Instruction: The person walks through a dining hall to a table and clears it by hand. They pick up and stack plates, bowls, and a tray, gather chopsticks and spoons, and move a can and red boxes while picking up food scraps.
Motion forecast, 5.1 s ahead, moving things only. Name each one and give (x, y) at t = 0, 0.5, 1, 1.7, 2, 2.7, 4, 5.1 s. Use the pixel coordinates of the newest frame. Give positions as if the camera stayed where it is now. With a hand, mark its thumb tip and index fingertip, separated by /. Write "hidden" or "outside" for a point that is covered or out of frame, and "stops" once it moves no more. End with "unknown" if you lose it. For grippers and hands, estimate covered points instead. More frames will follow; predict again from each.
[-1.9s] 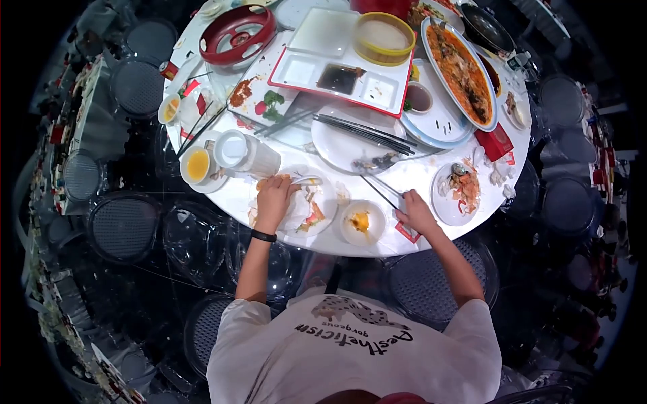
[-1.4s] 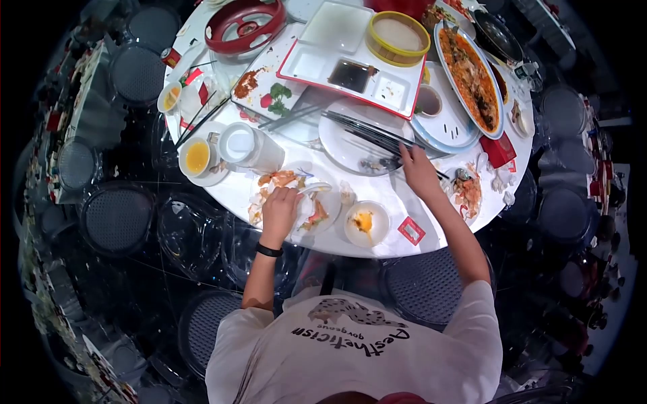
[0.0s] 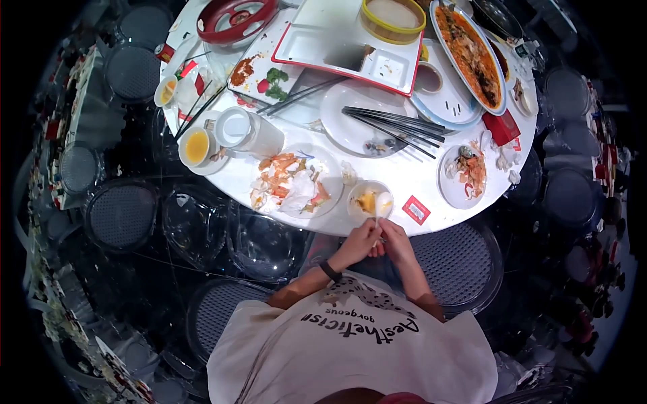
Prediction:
pair of black chopsticks: (299, 95) (299, 95) (299, 109) (301, 117) (306, 112) (292, 105) (331, 120) (372, 122)
small white plate: (463, 177) (463, 177) (463, 177) (491, 169) (476, 188) (425, 190) stops
small white plate: (307, 181) (307, 181) (307, 181) (307, 181) (307, 181) (307, 181) (307, 181) (296, 190)
white ceramic spoon: (382, 204) (362, 148) hidden hidden hidden hidden hidden hidden
pile of shrimp shells and scraps: (470, 168) (470, 168) (470, 168) (474, 154) (468, 148) stops
left hand: (378, 227)/(378, 233) (310, 95)/(310, 89) (310, 105)/(310, 104) (303, 116)/(305, 110) (296, 114)/(297, 109) (298, 104)/(299, 100) (338, 160)/(336, 151) (280, 221)/(272, 213)
right hand: (384, 218)/(376, 223) (364, 145)/(354, 150) (404, 174)/(404, 172) (498, 183)/(503, 184) (487, 209)/(485, 207) (488, 152)/(489, 155) (362, 168)/(368, 158) (345, 206)/(348, 199)

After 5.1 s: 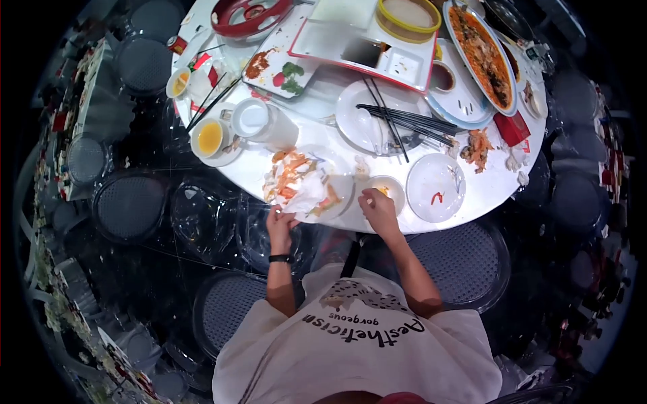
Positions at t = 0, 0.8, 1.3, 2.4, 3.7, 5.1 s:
small white plate: (310, 183) (500, 179) (529, 162) (435, 188) stops
small white bowl: (208, 137) (208, 137) (208, 137) (208, 137) (270, 148) (521, 57)
crumpled tissue with shrimp shells: (301, 186) (496, 172) (501, 158) stops
left hand: (292, 213)/(285, 205) (383, 239)/(383, 235) (373, 232)/(367, 228) (238, 197)/(234, 195) (234, 187)/(225, 143) (311, 194)/(317, 188)
right hand: (360, 200)/(362, 193) (517, 199)/(514, 197) (539, 185)/(540, 183) (445, 216)/(451, 221) (327, 170)/(313, 129) (519, 72)/(529, 55)

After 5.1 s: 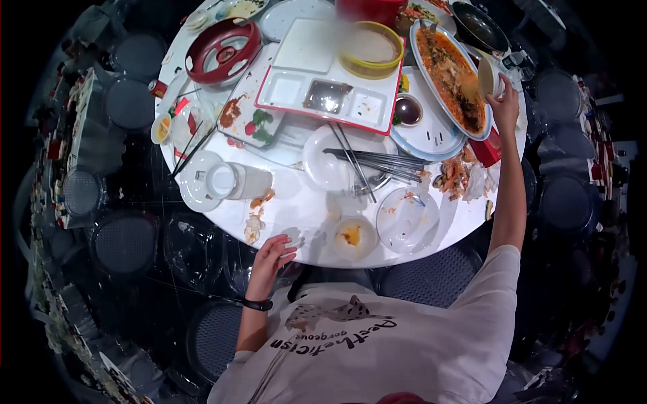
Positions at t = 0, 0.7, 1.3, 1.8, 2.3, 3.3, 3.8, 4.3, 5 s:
black chopsticks: (193, 149) (193, 149) (193, 149) (193, 149) (193, 149) (189, 147) (205, 162) (250, 226) (319, 209)
small white plate: (203, 181) (202, 180) (206, 219) (193, 218) (222, 259) (406, 218) stops
small white bowl: (489, 79) (361, 239) (354, 238) stops
left hand: (280, 247)/(286, 239) (201, 205)/(198, 208) (211, 247)/(204, 242) (204, 244)/(199, 240) (220, 280)/(217, 270) (185, 165)/(180, 157) (185, 188)/(184, 185) (213, 251)/(209, 243) (169, 163)/(169, 163)
right hand: (488, 95)/(498, 75) (378, 252)/(380, 238) (369, 247)/(377, 237) (366, 248)/(368, 239) (395, 240)/(397, 234) (418, 249)/(419, 247) (355, 217)/(357, 210) (191, 252)/(194, 237) (290, 195)/(287, 200)

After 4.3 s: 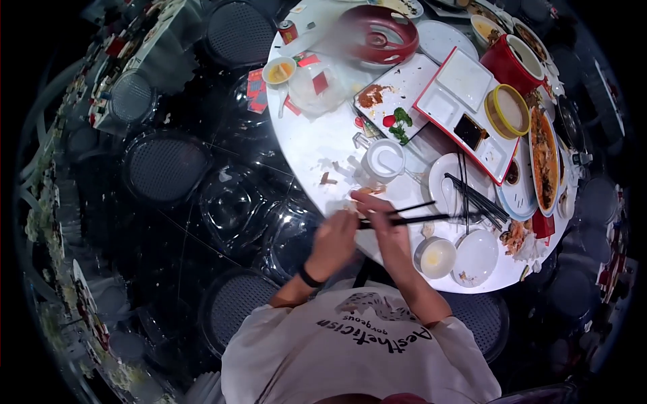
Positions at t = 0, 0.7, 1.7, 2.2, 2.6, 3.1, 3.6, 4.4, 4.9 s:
black chopsticks: (409, 217) (439, 222) (466, 245) (513, 292) (514, 311) (513, 310) (511, 311) (477, 203) (484, 204)
small white bowl: (279, 71) (279, 71) (298, 60) (517, 108) (549, 141) (562, 148) (521, 202) (441, 259) (439, 259)
white ceramic spoon: (282, 72) (282, 72) (301, 61) (519, 113) (549, 143) hidden hidden hidden hidden
white soup spoon: hidden hidden (280, 51) (506, 86) (549, 122) (558, 147) (519, 182) (423, 251) (408, 242)
left hand: (349, 226)/(351, 217) (279, 109)/(277, 108) (284, 65)/(284, 69) (504, 100)/(501, 97) (548, 132)/(545, 131) (558, 142)/(562, 139) (518, 197)/(515, 198) (433, 258)/(425, 246) (419, 249)/(410, 238)
right hand: (375, 222)/(372, 206) (431, 203)/(419, 205) (461, 226)/(449, 226) (518, 273)/(508, 270) (522, 296)/(515, 292) (519, 294)/(512, 289) (516, 299)/(509, 295) (475, 206)/(482, 203) (486, 215)/(491, 207)

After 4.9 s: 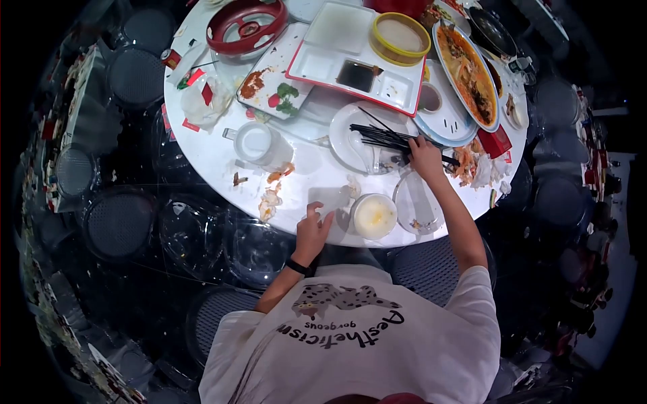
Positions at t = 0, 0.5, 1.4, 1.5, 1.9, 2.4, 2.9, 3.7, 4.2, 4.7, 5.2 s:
black chopsticks: (404, 142) (394, 136) (396, 134) (395, 133) (394, 137) (393, 137) (392, 133) (394, 142) stops
small white plate: (205, 99) (205, 99) (205, 99) (205, 99) (205, 99) (205, 99) (205, 99) (207, 100) (171, 125) (275, 141) (327, 211)
white soup spoon: (325, 211) (305, 211) (308, 211) (309, 210) (348, 167) (357, 146) (363, 151) stops
white ceramic spoon: hidden hidden hidden hidden hidden hidden hidden hidden (181, 96) (300, 80) (382, 140)
small red box with gold emblem: (207, 94) (207, 94) (207, 94) (207, 94) (207, 94) (207, 94) (207, 94) (207, 95) (172, 118) (276, 129) (310, 175)
crumpled white napkin: (213, 110) (213, 110) (213, 110) (213, 110) (213, 110) (213, 110) (213, 110) (218, 108) (182, 139) (295, 183) (341, 232)
left hand: (333, 215)/(321, 207) (314, 210)/(304, 206) (315, 211)/(308, 208) (317, 209)/(310, 207) (336, 181)/(334, 178) (372, 161)/(357, 153) (261, 191)/(255, 186) (201, 120)/(201, 120) (154, 153)/(154, 151) (217, 181)/(221, 171) (290, 237)/(289, 229)
right hand: (410, 153)/(411, 142) (390, 137)/(390, 124) (388, 138)/(392, 118) (389, 138)/(394, 118) (392, 142)/(391, 127) (396, 144)/(395, 134) (391, 148)/(392, 133) (395, 213)/(398, 202) (325, 139)/(322, 132) (317, 82)/(325, 75) (385, 117)/(385, 113)

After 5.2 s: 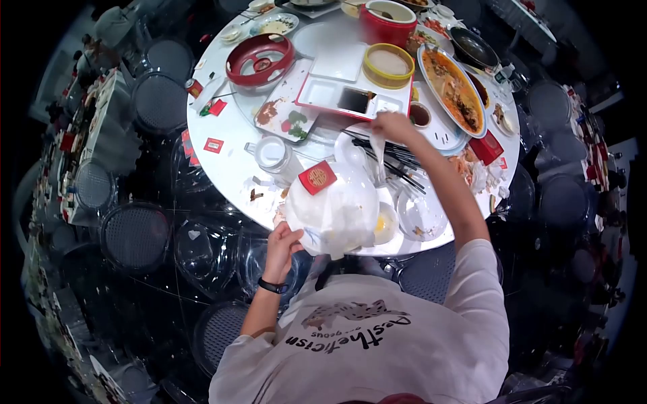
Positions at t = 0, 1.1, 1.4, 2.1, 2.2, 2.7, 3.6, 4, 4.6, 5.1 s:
small white plate: (332, 207) (328, 202) (329, 206) (350, 197) (361, 186) (461, 231) (422, 210) (430, 209) stops
white ceramic spoon: (378, 151) (372, 166) stops
small red box with gold emblem: (317, 178) (332, 173) (329, 179) (280, 196) (274, 196) stops
crumpled white napkin: (345, 226) (331, 224) (322, 220) (299, 203) stops
left hand: (300, 229)/(300, 222) (314, 215)/(308, 206) (310, 214)/(310, 206) (298, 203)/(297, 198) (294, 203)/(293, 193) (316, 224)/(314, 215) (301, 265)/(298, 260) (268, 284)/(266, 280) (218, 115)/(218, 113) (224, 99)/(226, 98)
right hand: (378, 129)/(378, 127) (364, 198)/(360, 204) (359, 205)/(355, 212) (376, 204)/(377, 209) (387, 200)/(389, 204) (474, 253)/(468, 254) (436, 231)/(439, 231) (449, 227)/(452, 225) (465, 247)/(467, 247) (457, 256)/(463, 256)

